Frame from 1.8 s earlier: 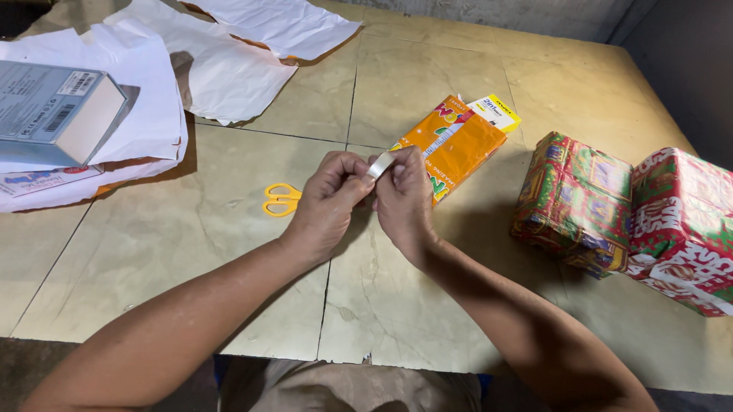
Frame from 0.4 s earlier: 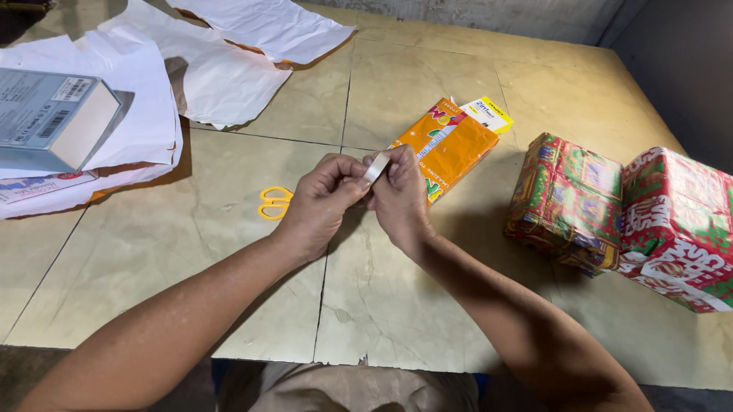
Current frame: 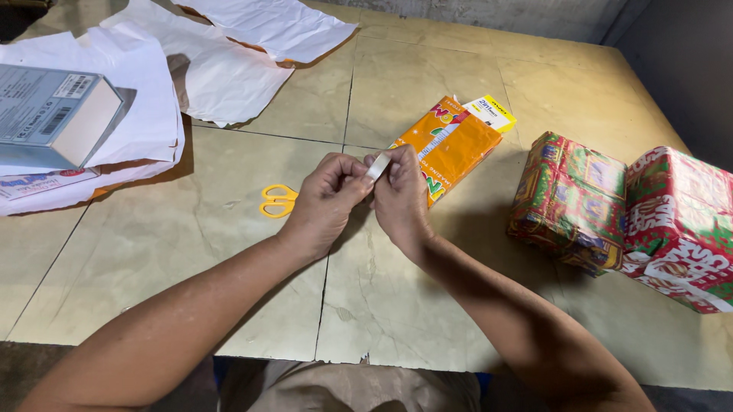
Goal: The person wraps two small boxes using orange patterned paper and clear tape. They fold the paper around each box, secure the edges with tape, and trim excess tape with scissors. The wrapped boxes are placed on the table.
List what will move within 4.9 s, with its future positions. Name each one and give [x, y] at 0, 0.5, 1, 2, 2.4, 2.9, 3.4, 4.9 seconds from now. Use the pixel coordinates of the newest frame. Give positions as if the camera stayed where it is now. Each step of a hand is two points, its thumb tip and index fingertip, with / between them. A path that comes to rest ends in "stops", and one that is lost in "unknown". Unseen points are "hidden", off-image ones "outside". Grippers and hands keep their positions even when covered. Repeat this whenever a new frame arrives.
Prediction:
clear tape roll: [379, 167] [389, 159] [376, 155] [359, 161] [336, 201] [337, 214] [352, 220] [347, 242]
box wrapped in orange paper: [447, 147] [447, 147] [447, 147] [447, 147] [447, 147] [430, 154] [435, 156] [405, 189]
left hand: [368, 180]/[364, 177] [369, 180]/[364, 163] [350, 158]/[359, 156] [337, 150]/[333, 158] [329, 174]/[325, 168] [336, 205]/[338, 192] [345, 209]/[343, 201] [347, 222]/[340, 214]
right hand: [371, 169]/[380, 159] [385, 158]/[396, 144] [381, 165]/[383, 140] [370, 175]/[370, 158] [328, 224]/[343, 204] [473, 107]/[507, 94] [472, 127]/[495, 124] [423, 196]/[411, 157]

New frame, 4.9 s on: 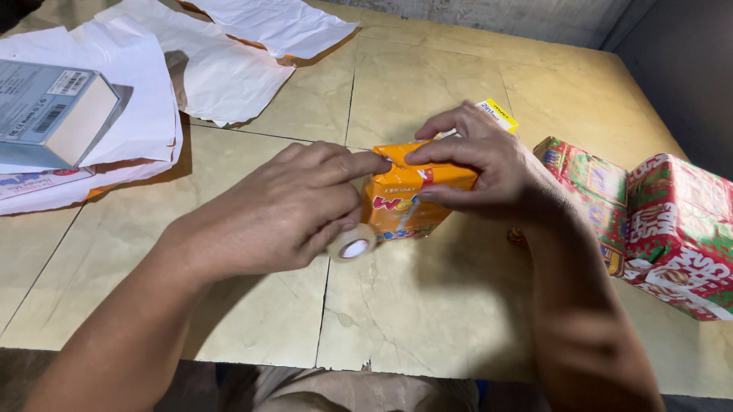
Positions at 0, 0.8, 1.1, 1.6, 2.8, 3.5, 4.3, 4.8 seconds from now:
clear tape roll: [353, 244] [368, 237] [366, 232] [364, 219] [356, 233] [378, 235] hidden hidden
box wrapped in orange paper: [415, 192] [413, 189] [413, 189] [407, 191] [404, 208] [417, 174] [413, 157] [410, 153]
left hand: [353, 224]/[346, 216] [360, 213]/[358, 211] [357, 208]/[359, 204] [360, 199]/[355, 191] [353, 215]/[347, 210] [366, 204]/[355, 205] [390, 236]/[376, 226] [403, 241]/[398, 225]
right hand: [427, 198]/[416, 160] [421, 189]/[407, 152] [418, 192]/[404, 152] [400, 200]/[387, 164] [411, 209]/[398, 191] [418, 213]/[402, 198] [396, 231]/[403, 180] [407, 209]/[406, 184]

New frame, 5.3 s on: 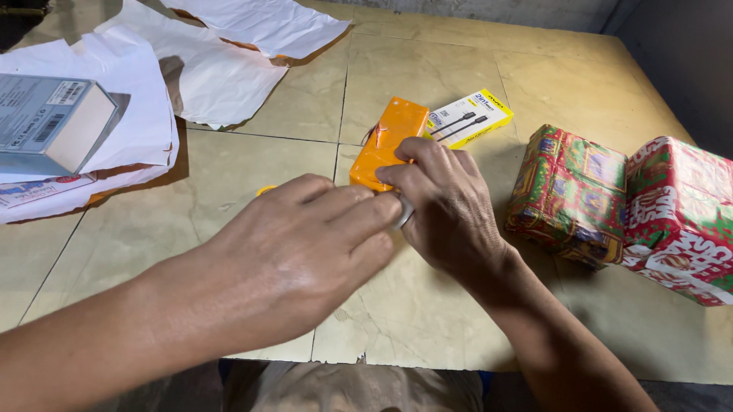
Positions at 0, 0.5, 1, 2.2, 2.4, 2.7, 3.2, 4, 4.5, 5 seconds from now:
clear tape roll: [403, 212] [374, 242] [362, 240] [354, 226] [356, 221] [358, 222] [358, 212] [359, 211] [357, 217] [360, 210]
left hand: [354, 267]/[383, 235] [343, 244]/[356, 232] [359, 214]/[350, 198] [340, 196]/[346, 182] [343, 194]/[349, 179] [352, 189]/[347, 177] [357, 171]/[356, 163] [363, 180]/[359, 170] [357, 195]/[354, 185] [366, 168]/[359, 162]
right hand: [399, 200]/[386, 174] [381, 229]/[385, 169] [374, 236]/[380, 161] [370, 226]/[380, 168] [372, 220]/[381, 170] [376, 217]/[381, 174] [382, 218]/[383, 172] [380, 210]/[386, 169] [377, 218]/[388, 169] [378, 210]/[384, 172]

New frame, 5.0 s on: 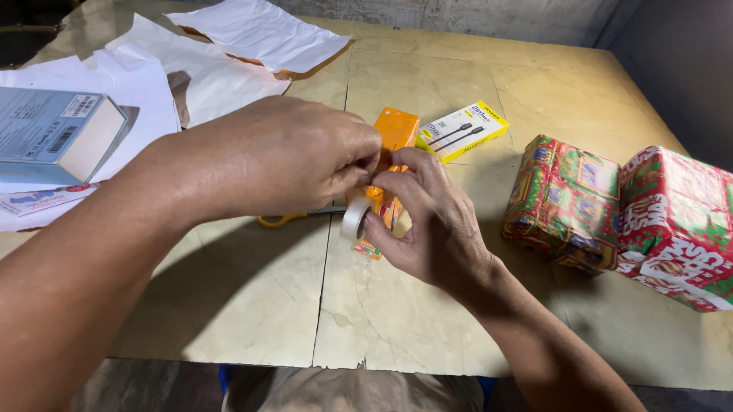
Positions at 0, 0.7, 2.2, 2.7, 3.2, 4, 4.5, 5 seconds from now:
clear tape roll: [356, 219] [359, 214] [351, 211] [339, 212] [344, 219] [341, 210] [348, 219] [339, 214]
box wrapped in orange paper: [387, 174] [386, 176] [387, 172] [372, 173] [371, 175] [374, 170] stops
left hand: [361, 179]/[354, 173] [370, 166]/[361, 164] [367, 157]/[346, 140] [347, 226]/[339, 184] [351, 227]/[351, 189] [362, 217]/[340, 182] [366, 226]/[349, 193] [361, 246]/[338, 184]
right hand: [374, 219]/[379, 182] [373, 214]/[387, 181] [371, 211]/[376, 175] [363, 223]/[368, 177] [364, 223]/[369, 177] [365, 190]/[369, 180] [367, 197]/[369, 177] [350, 237]/[374, 197]

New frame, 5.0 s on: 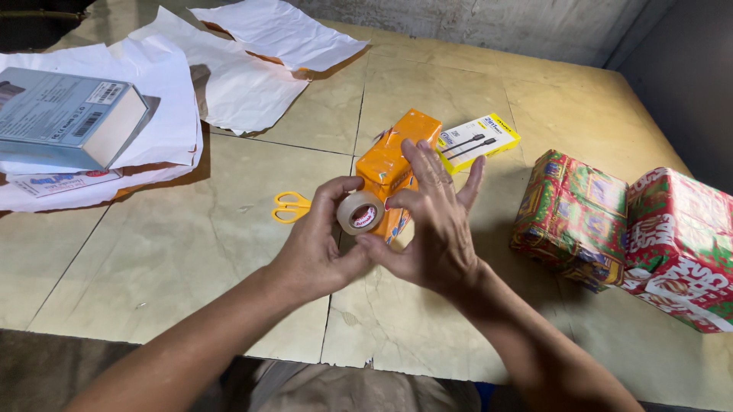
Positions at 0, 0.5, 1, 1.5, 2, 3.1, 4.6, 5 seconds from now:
clear tape roll: [360, 213] [360, 214] [362, 214] [376, 221] [429, 204] [438, 239] [429, 242] [426, 243]
box wrapped in orange paper: [396, 169] [393, 168] [392, 162] [400, 169] [412, 175] [413, 186] stops
yellow-handled scissors: [300, 207] [300, 207] [300, 207] [313, 206] [304, 211] [338, 257] [372, 221] [366, 253]
left hand: [379, 245]/[360, 184] [363, 255]/[363, 214] [337, 239]/[357, 211] [303, 206]/[305, 199] [292, 218]/[293, 208] [300, 296]/[334, 266] [330, 234]/[355, 228] [320, 267]/[363, 244]
right hand: [368, 236]/[395, 199] [356, 242]/[377, 214] [366, 238]/[371, 227] [385, 236]/[386, 225] [426, 226]/[423, 204] [446, 265]/[439, 250] [437, 268]/[445, 255] [430, 271]/[444, 256]

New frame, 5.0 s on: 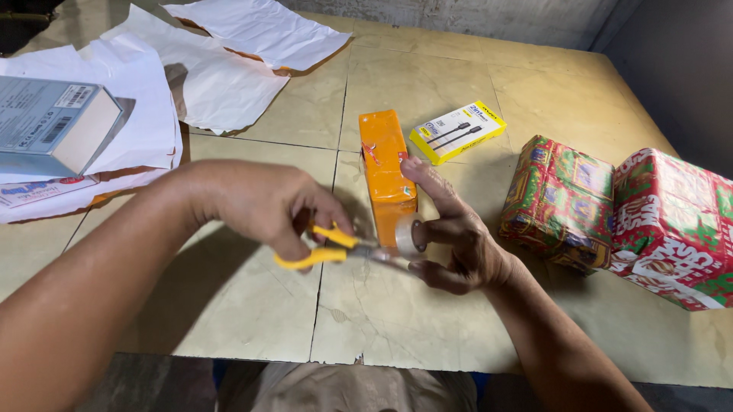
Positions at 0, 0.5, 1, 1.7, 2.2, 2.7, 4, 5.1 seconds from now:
clear tape roll: [410, 237] [412, 239] [411, 243] [408, 234] [390, 231] [394, 221] [400, 217] [400, 227]
box wrapped in orange paper: [388, 179] [387, 182] [385, 185] [352, 160] [333, 167] stops
yellow-handled scissors: [347, 250] [266, 215] [259, 224] stops
left hand: [303, 266]/[347, 241] [246, 225]/[249, 209] [399, 218]/[389, 169] [292, 147]/[295, 128] [373, 257]/[378, 201] [374, 238]/[374, 215] [383, 236]/[381, 220] [378, 240]/[387, 237]
right hand: [415, 265]/[430, 249] [419, 265]/[429, 248] [416, 269]/[425, 249] [415, 260]/[414, 242] [387, 253]/[393, 230] [387, 245]/[399, 228] [391, 237]/[403, 225] [425, 216]/[389, 218]

